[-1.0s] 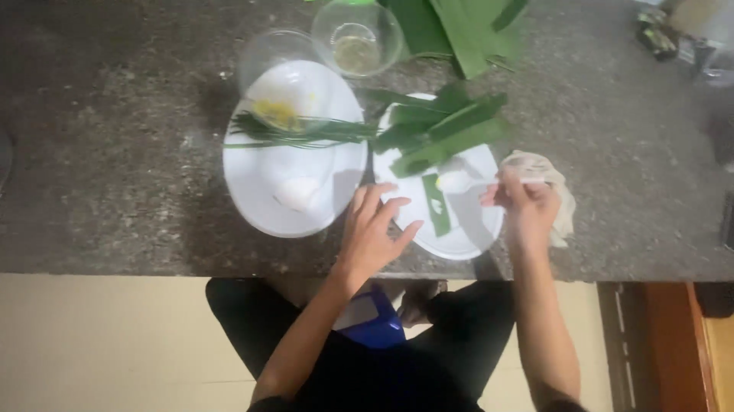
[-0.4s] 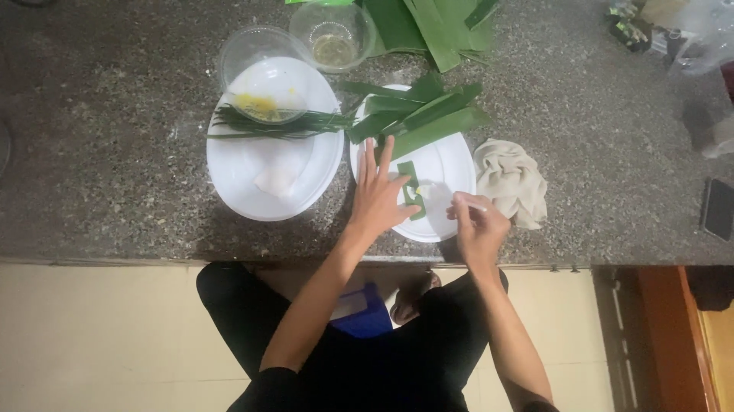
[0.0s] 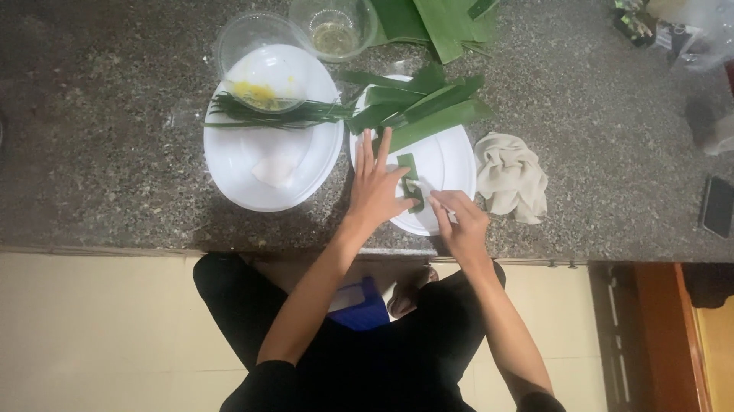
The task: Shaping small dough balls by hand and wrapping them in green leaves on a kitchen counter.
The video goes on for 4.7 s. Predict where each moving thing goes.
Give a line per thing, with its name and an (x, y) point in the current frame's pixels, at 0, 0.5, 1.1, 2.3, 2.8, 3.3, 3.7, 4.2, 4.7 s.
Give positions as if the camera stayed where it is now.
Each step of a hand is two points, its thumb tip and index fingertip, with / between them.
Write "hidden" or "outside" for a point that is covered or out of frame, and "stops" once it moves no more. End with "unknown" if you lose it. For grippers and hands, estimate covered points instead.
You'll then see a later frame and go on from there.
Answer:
white plastic spoon: (434, 198) (433, 199) (432, 198) (449, 193) stops
short green leaf strip with filling: (411, 183) (411, 183) (411, 183) (411, 183) (411, 184) (409, 182) (400, 211) (390, 243) (386, 244)
left hand: (415, 203)/(409, 172) (417, 203)/(409, 172) (416, 202)/(409, 172) (392, 239)/(381, 216) (331, 272)/(325, 256) (373, 235)/(370, 220) (393, 237)/(398, 227) (386, 250)/(391, 239) (385, 248)/(385, 246)
right hand: (430, 200)/(430, 195) (431, 200)/(431, 196) (432, 194)/(432, 191) (440, 184)/(450, 181) (407, 164)/(415, 164) (417, 164)/(417, 166) (409, 199)/(411, 189) (412, 235)/(402, 234) (405, 247)/(396, 246)

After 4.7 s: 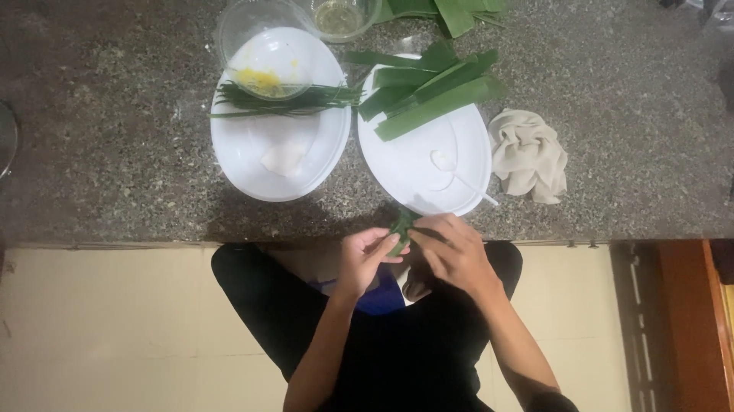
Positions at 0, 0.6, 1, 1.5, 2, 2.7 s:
short green leaf strip with filling: (400, 232) (402, 249) (400, 252) (399, 262) (393, 253) (399, 255)
left hand: (399, 237)/(399, 235) (402, 254)/(398, 251) (405, 256)/(399, 252) (403, 261)/(395, 254) (400, 250)/(388, 241) (398, 256)/(399, 256)
right hand: (419, 236)/(411, 235) (411, 236)/(411, 238) (403, 232)/(405, 239) (401, 240)/(403, 235) (405, 273)/(402, 268) (403, 256)/(407, 256)

